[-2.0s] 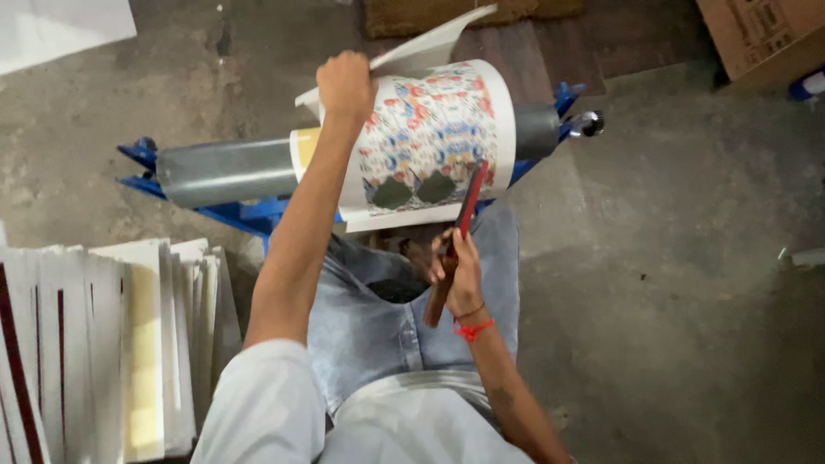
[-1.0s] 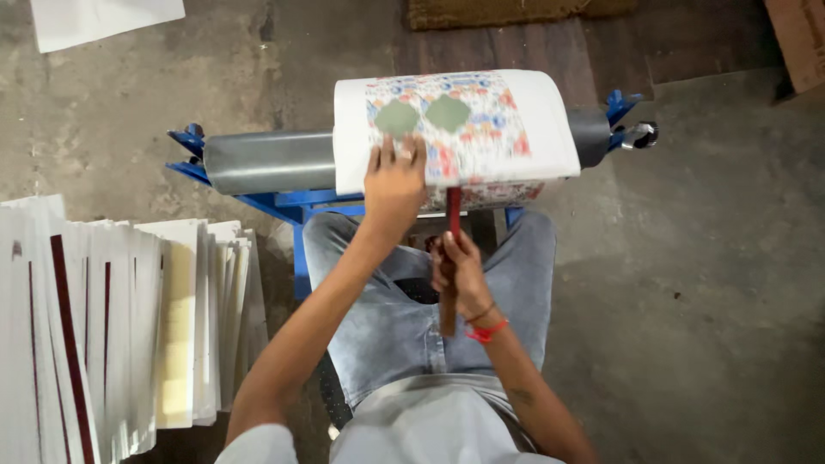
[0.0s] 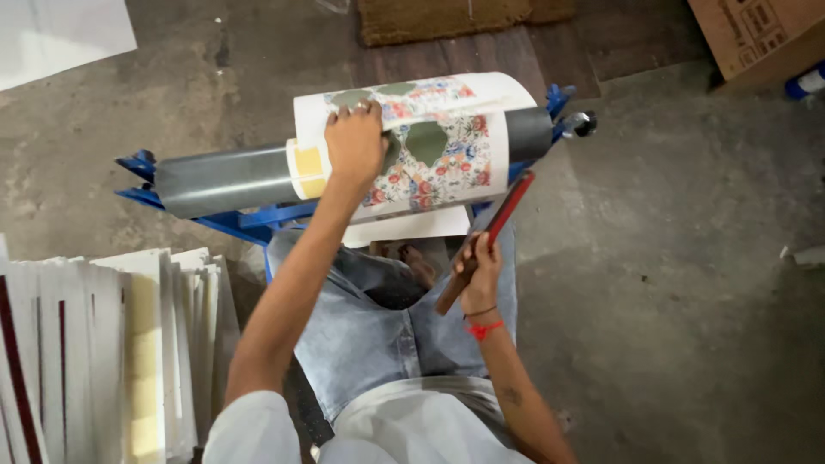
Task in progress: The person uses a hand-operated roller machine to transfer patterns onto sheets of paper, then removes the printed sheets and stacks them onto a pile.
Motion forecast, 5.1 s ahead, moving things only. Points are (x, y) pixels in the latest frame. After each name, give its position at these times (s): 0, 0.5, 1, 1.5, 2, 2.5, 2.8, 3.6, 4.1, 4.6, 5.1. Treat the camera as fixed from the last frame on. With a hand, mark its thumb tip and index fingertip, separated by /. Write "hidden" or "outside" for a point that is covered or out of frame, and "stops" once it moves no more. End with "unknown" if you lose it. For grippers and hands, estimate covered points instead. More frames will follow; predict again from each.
red-bladed knife with wooden handle: (486, 242) (405, 244) (443, 271) (438, 267) (446, 266) (482, 217) (464, 197) (437, 248) (486, 236) (443, 216) (445, 229)
bundle of floral printed sheets: (412, 97) (405, 85) (401, 153) (405, 155) (401, 61) (401, 106) (395, 105) (406, 80) (407, 93) (410, 105) (410, 112)
roll of floral printed paper on a grey roller: (423, 157) (420, 148) (407, 232) (415, 183) (421, 145) (429, 164) (420, 160) (422, 146) (419, 153) (426, 163) (425, 174)
left hand: (381, 139)/(372, 113) (371, 116)/(366, 98) (369, 215)/(368, 180) (392, 228)/(373, 186) (363, 93)/(357, 88) (375, 144)/(359, 106) (371, 137)/(355, 103) (361, 100)/(355, 94) (371, 127)/(359, 103) (381, 143)/(366, 107) (381, 152)/(368, 114)
right hand: (484, 235)/(472, 240) (410, 234)/(404, 248) (434, 250)/(422, 251) (481, 225)/(432, 217) (452, 254)/(434, 257) (487, 208)/(471, 210) (482, 162)/(469, 181) (433, 239)/(426, 252) (488, 225)/(477, 235) (445, 189)/(439, 204) (439, 212)/(435, 227)

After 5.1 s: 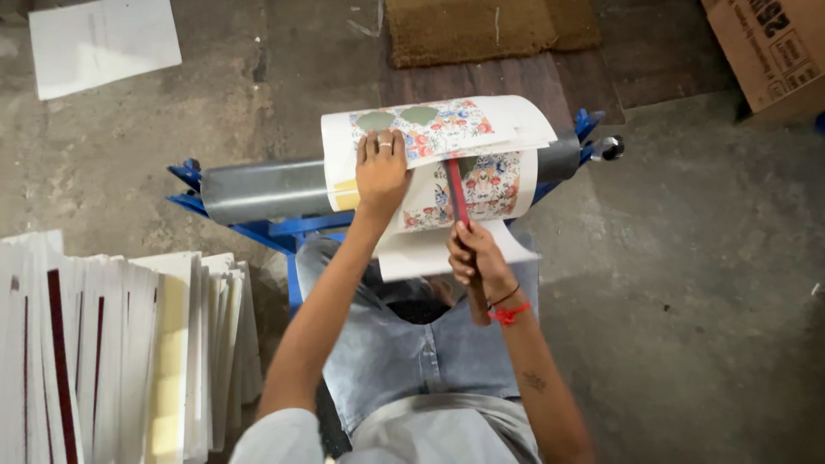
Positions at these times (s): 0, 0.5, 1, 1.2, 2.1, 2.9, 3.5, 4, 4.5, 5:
red-bladed knife with wooden handle: (465, 240) (474, 277) (527, 200) (450, 228) (450, 234) (405, 227) (502, 227) (465, 381) stops
bundle of floral printed sheets: (436, 128) (425, 89) (418, 125) (427, 130) (427, 137) (431, 131) (429, 144) (422, 144) (417, 213) (431, 235)
roll of floral printed paper on a grey roller: (447, 187) (433, 163) (439, 179) (443, 186) (444, 196) (455, 190) (449, 205) (446, 210) hidden hidden
left hand: (406, 164)/(395, 129) (384, 111)/(377, 113) (382, 147)/(377, 126) (392, 170)/(382, 134) (390, 178)/(384, 148) (386, 159)/(385, 157) (399, 184)/(386, 153) (383, 189)/(383, 185) (373, 334)/(380, 301) (348, 262)/(326, 240)
right hand: (460, 223)/(455, 237) (472, 272)/(464, 281) (528, 185)/(519, 195) (456, 205)/(450, 217) (454, 216)/(448, 226) (415, 238)/(406, 210) (498, 232)/(503, 212) (494, 330)/(482, 322) (504, 250)/(496, 233) (525, 353)/(518, 337)

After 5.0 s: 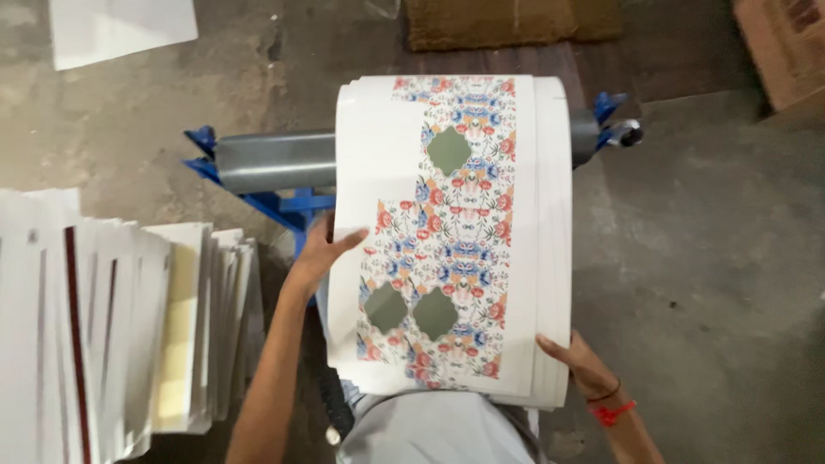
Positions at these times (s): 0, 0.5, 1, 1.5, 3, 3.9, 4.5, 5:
bundle of floral printed sheets: (451, 213) (453, 210) (410, 215) (420, 212) (391, 233) (387, 218) (400, 236) (420, 235)
left hand: (367, 235)/(346, 212) (391, 277)/(365, 230) (239, 323)/(302, 281) (383, 335)/(365, 306) (190, 393)/(180, 383) (150, 378)/(150, 365) (127, 365)/(131, 347) (158, 334)/(171, 310)
right hand: (538, 336)/(531, 320) (521, 309)/(513, 295) (456, 312)/(452, 277) (503, 256)/(488, 231) (518, 198)/(526, 183) (580, 218)/(566, 195) (520, 243)/(530, 232) (587, 232)/(575, 213)

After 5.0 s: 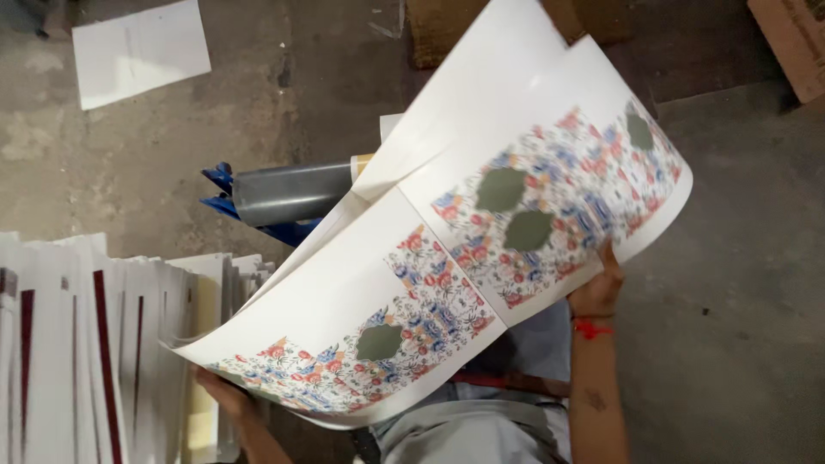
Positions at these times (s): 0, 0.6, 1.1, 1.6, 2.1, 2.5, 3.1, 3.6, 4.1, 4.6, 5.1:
red-bladed knife with wooden handle: (503, 382) (503, 382) (503, 382) (503, 382) (503, 382) (503, 382) (488, 354) (514, 381) (525, 395) (664, 330) (681, 336)
bundle of floral printed sheets: (438, 251) (444, 266) (462, 247) (588, 144) (583, 195) (469, 190) (422, 219) (410, 223) (393, 219) (387, 218) (404, 227)
left hand: (190, 367)/(201, 342) (203, 389)/(179, 368) (183, 330)/(198, 316) (291, 269)/(303, 267) (380, 279)/(384, 266) (337, 236)/(334, 225) (469, 278)/(470, 265) (472, 273)/(485, 266) (487, 286)/(492, 275) (478, 300)/(487, 298) (464, 304)/(469, 312)
right hand: (605, 237)/(591, 218) (655, 275)/(644, 247) (707, 242)/(702, 206) outside (806, 221)/outside (500, 276)/(502, 230) (488, 356)/(499, 345) (546, 385)/(552, 372) (546, 426)/(557, 404) (647, 339)/(668, 359) (674, 352)/(697, 351)

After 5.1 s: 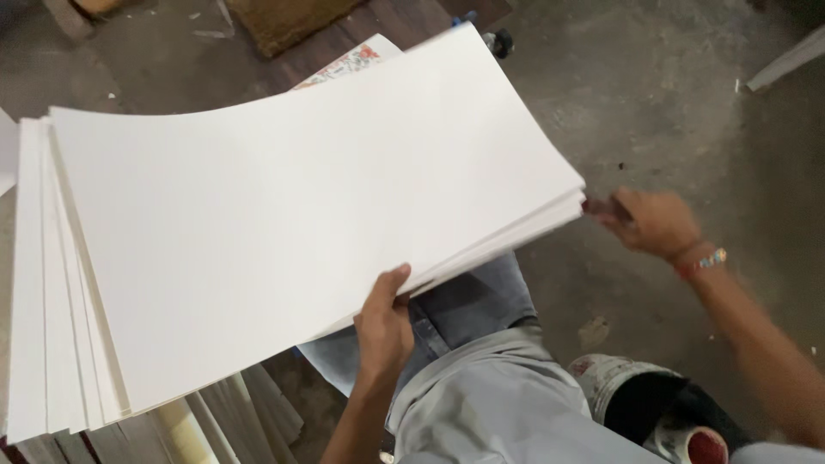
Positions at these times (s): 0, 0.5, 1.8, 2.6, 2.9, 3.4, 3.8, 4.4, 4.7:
red-bladed knife with wooden handle: (601, 208) (518, 46) (447, 354) stops
bundle of floral printed sheets: (303, 226) (314, 216) (409, 185) (384, 161) (380, 185) (391, 201) (396, 218) (405, 230) (398, 138)
left hand: (397, 271)/(406, 276) (362, 292)/(374, 276) (445, 263)/(452, 255) (250, 263)/(271, 253) (269, 267)/(273, 256) (258, 238)/(257, 239) (170, 252)/(205, 248) (275, 287)/(250, 265) (309, 244)/(287, 246)
right hand: (601, 224)/(618, 214) (532, 52)/(554, 46) (516, 177)/(495, 172) (401, 291)/(386, 253) (385, 282)/(376, 257) (497, 108)/(481, 122) (579, 33)/(527, 50) (516, 119)/(512, 121) (503, 73)/(521, 67)

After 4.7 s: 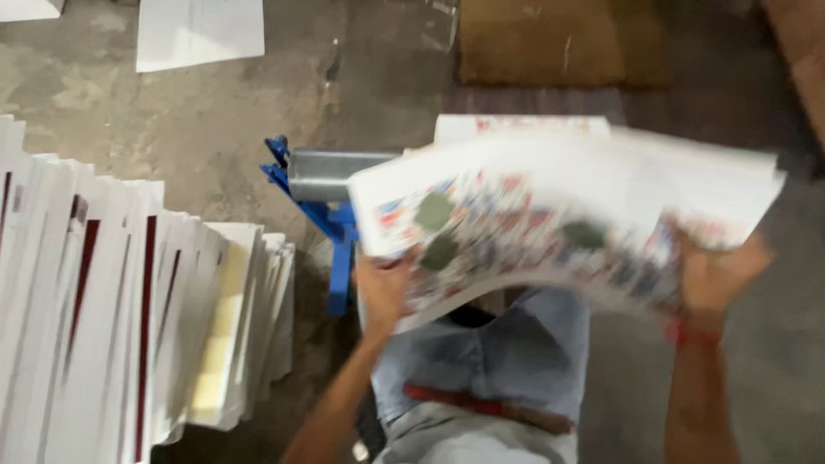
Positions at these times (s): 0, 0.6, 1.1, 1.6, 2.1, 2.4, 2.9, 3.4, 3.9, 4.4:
bundle of floral printed sheets: (548, 219) (546, 205) (529, 215) (553, 228) (533, 247) (527, 251) (500, 294) (505, 273) (502, 258) (502, 272)
left hand: (420, 254)/(400, 243) (493, 265)/(492, 252) (474, 297)/(474, 281) (567, 173)/(508, 98) (404, 177)/(394, 159) (332, 228)/(331, 212) (318, 242)/(316, 256) (363, 269)/(362, 256) (387, 274)/(378, 255) (366, 334)/(352, 311)
right hand: (673, 223)/(693, 228) (503, 260)/(486, 210) (579, 146)/(581, 89) (622, 267)/(619, 234) (642, 311)/(645, 284) (670, 320)/(670, 293) (706, 293)/(694, 316) (648, 290)/(650, 297) (589, 322)/(590, 312) (551, 268)/(563, 252)

